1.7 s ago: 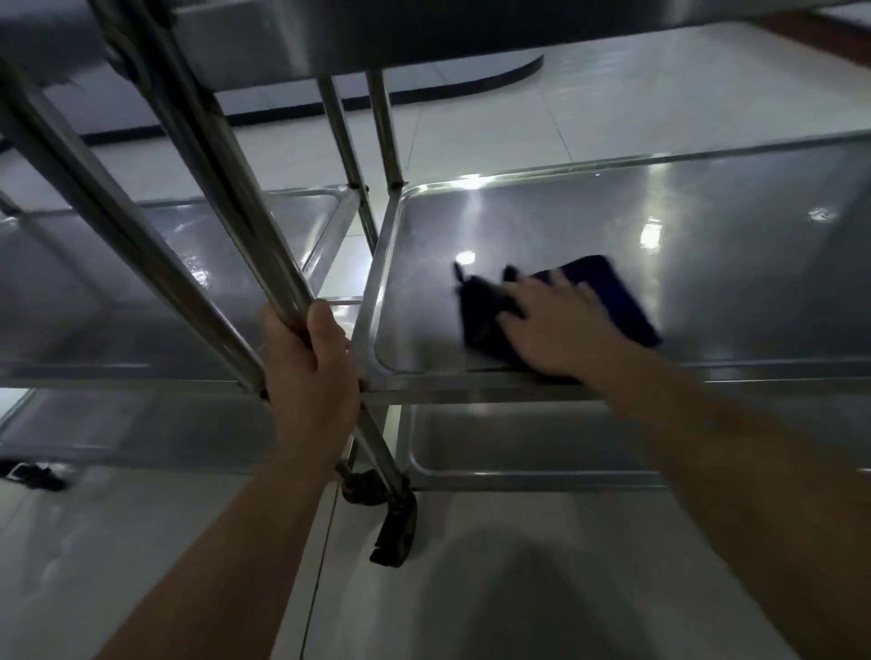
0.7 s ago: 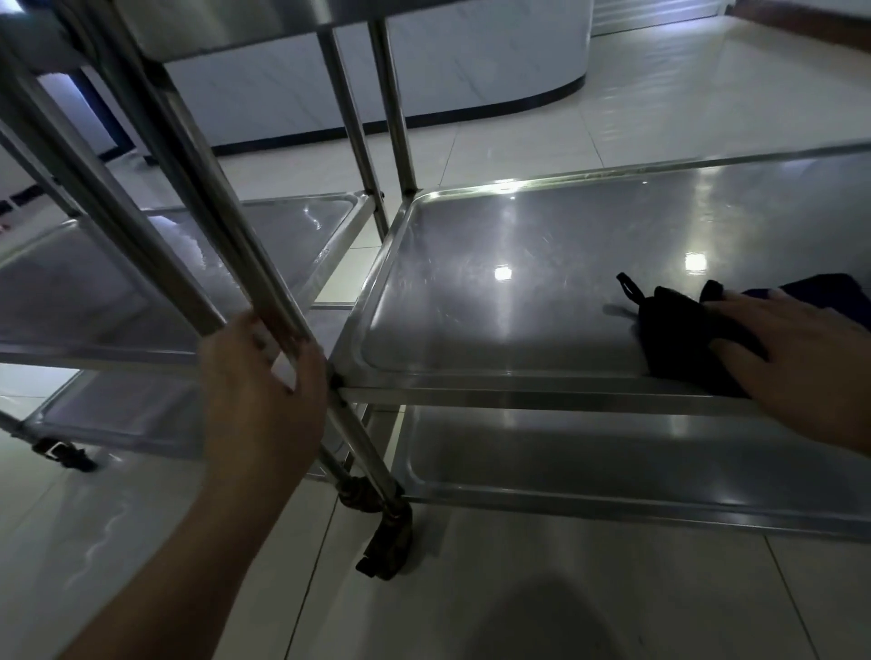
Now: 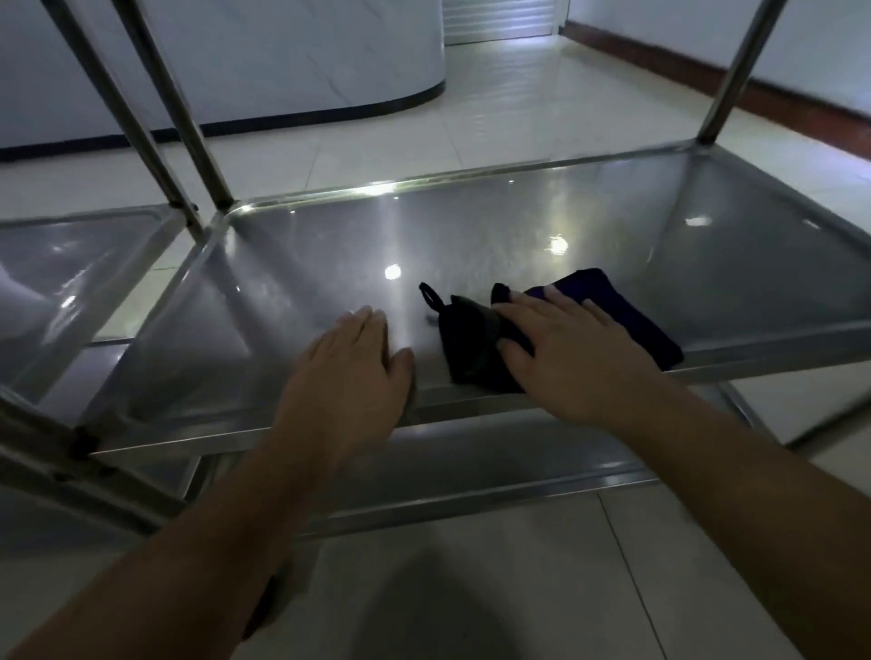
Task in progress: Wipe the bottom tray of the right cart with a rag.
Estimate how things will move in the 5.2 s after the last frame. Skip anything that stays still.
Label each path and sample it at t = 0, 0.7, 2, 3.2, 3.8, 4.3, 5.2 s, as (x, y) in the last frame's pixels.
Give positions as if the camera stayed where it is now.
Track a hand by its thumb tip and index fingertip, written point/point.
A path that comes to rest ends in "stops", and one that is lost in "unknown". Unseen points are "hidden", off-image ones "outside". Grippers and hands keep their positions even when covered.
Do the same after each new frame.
dark purple rag: (555, 331) (618, 275) (599, 315) (814, 308) (542, 382) (632, 373) (206, 428)
left hand: (404, 346)/(378, 315) (404, 354)/(380, 314) (417, 353)/(384, 325) (403, 359)/(376, 331) (402, 368)/(372, 335) (386, 412)/(380, 367) (20, 507)/(53, 443)
right hand: (504, 334)/(494, 297) (570, 276)/(556, 252) (567, 325)/(542, 290) (810, 295)/(812, 278) (513, 393)/(509, 366) (575, 372)/(576, 347) (100, 457)/(134, 440)

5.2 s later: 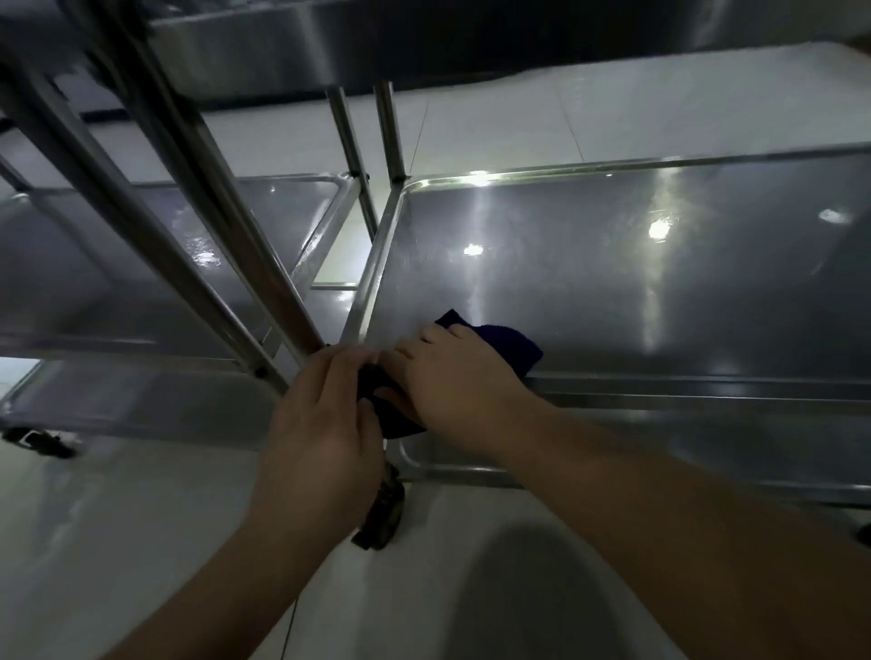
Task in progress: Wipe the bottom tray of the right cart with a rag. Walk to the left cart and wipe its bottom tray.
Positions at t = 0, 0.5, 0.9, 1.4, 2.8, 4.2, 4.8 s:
dark purple rag: (449, 370) (801, 540) hidden hidden hidden outside outside
left hand: (355, 407)/(373, 365) (479, 497)/(456, 445) unknown
right hand: (385, 381)/(393, 371) (665, 486)/(737, 535) unknown

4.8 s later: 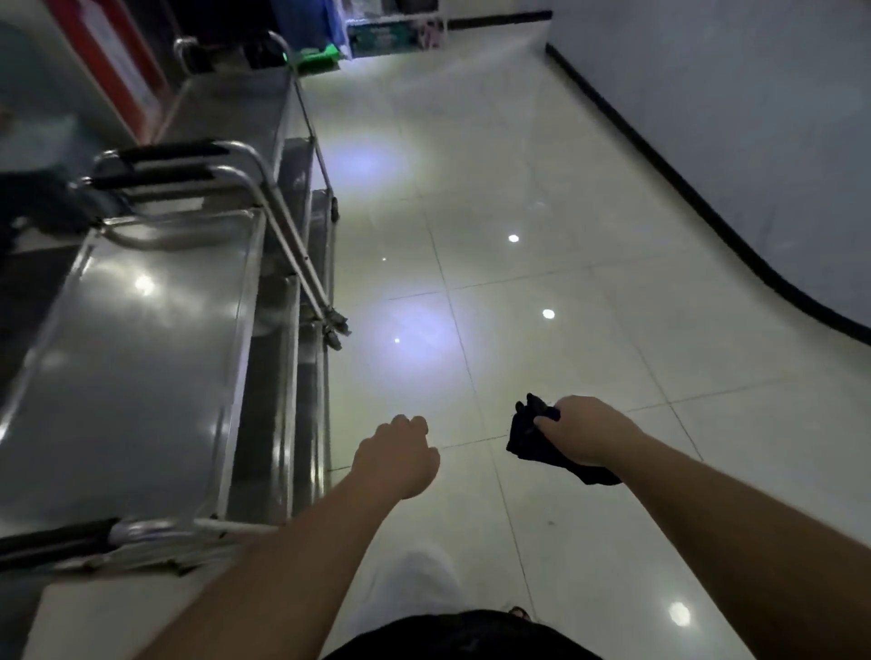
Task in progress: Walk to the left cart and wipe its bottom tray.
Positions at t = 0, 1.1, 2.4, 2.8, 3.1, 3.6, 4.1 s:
dark purple rag: (554, 441) (308, 308) (282, 449) (253, 487) (275, 494) (186, 524) (216, 519)
left hand: (430, 444)/(421, 429) (258, 371)/(248, 381) (281, 515)/(266, 543) (259, 521)/(256, 518) (261, 523)/(255, 525) stops
right hand: (540, 417)/(562, 434) (289, 309)/(308, 305) (267, 456)/(281, 445) (247, 498)/(245, 493) (277, 514)/(266, 526) (181, 545)/(164, 551) (220, 541)/(196, 555)

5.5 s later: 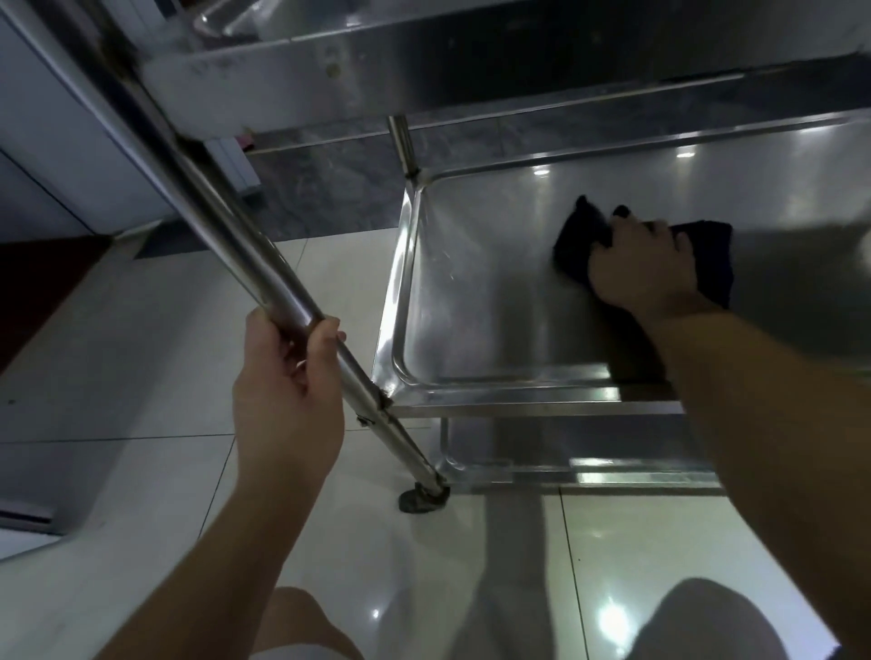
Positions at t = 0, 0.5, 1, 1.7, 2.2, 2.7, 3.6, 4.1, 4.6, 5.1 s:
dark purple rag: (642, 256) (618, 277) (673, 245) (798, 323) (580, 348) outside outside outside (835, 279) outside
left hand: (319, 321)/(315, 318) (316, 321)/(313, 316) (317, 316)/(310, 309) (318, 317)/(314, 312) (322, 318)/(317, 310) (349, 340)/(322, 328) (696, 337)/(657, 288) (703, 337)/(652, 289) (705, 343)/(649, 291) (710, 339)/(654, 287)
right hand: (602, 244)/(621, 224) (578, 268)/(579, 245) (618, 237)/(626, 233) (745, 308)/(758, 278) (538, 358)/(531, 315) (851, 334)/(834, 293) (854, 333)/(835, 289) outside (798, 286)/(789, 233) outside

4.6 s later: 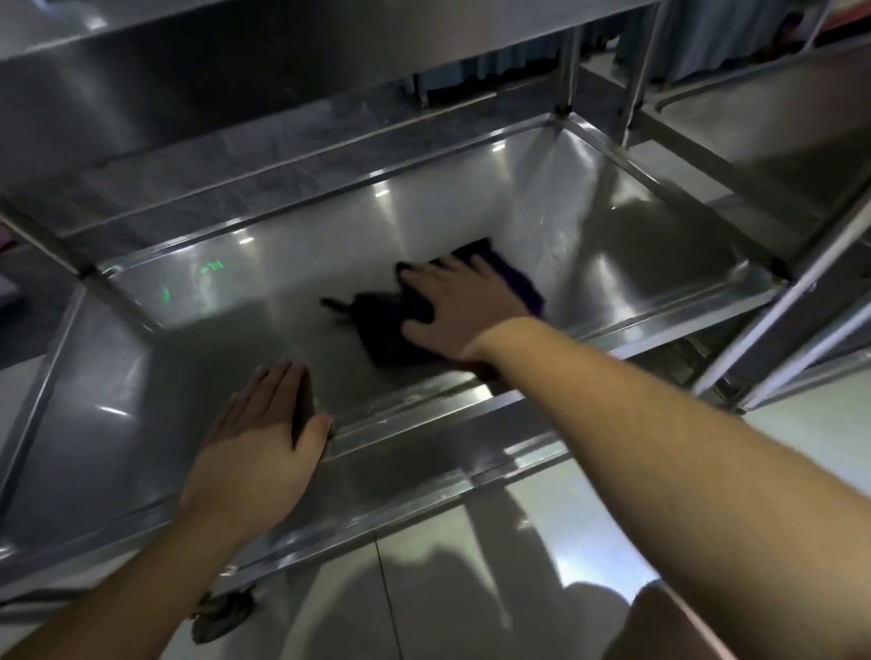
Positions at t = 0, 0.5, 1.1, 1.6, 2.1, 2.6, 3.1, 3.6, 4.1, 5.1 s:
dark purple rag: (444, 308) (558, 227) (412, 261) (484, 257) (583, 268) (603, 179) (669, 249) (410, 422) (653, 313) (342, 451)
left hand: (319, 412)/(294, 360) (317, 408)/(291, 357) (316, 407)/(293, 357) (318, 405)/(292, 355) (321, 408)/(295, 358) (319, 410)/(296, 355) (324, 414)/(298, 363) (312, 416)/(295, 366) (321, 412)/(292, 364) (218, 479)/(222, 417)
right hand: (406, 325)/(406, 272) (516, 231)/(542, 214) (377, 264)/(394, 264) (443, 265)/(450, 241) (546, 277)/(555, 243) (569, 178)/(583, 169) (630, 246)/(639, 221) (379, 440)/(398, 405) (627, 306)/(666, 339) (288, 455)/(340, 443)

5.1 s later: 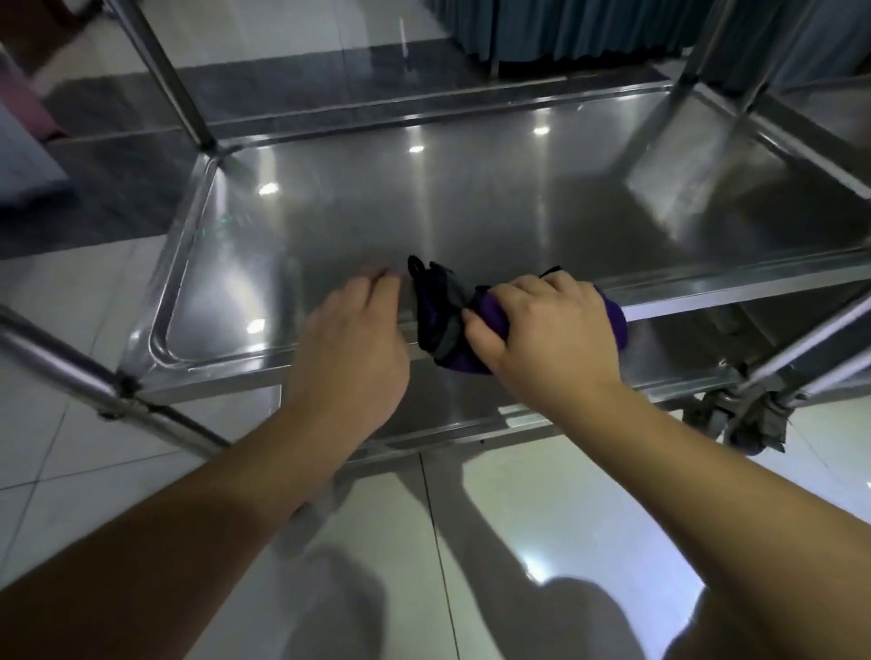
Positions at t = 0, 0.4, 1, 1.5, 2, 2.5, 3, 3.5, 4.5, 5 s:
dark purple rag: (514, 320) (445, 432) (391, 440) (320, 428) (320, 439) (307, 346) (304, 400) (434, 346) (427, 410) (404, 406)
left hand: (386, 329)/(392, 275) (327, 447)/(333, 390) (277, 522)/(282, 501) (249, 478)/(229, 455) (236, 422)/(236, 440) (235, 428)/(226, 446) (233, 431)/(231, 445) stops
right hand: (471, 311)/(500, 319) (402, 442)/(441, 439) (360, 434)/(393, 446) (293, 426)/(323, 419) (289, 461)/(274, 437) (279, 354)/(279, 335) (271, 413)/(263, 392) (406, 344)/(422, 326) (402, 422)/(416, 395) (388, 425)/(382, 395)

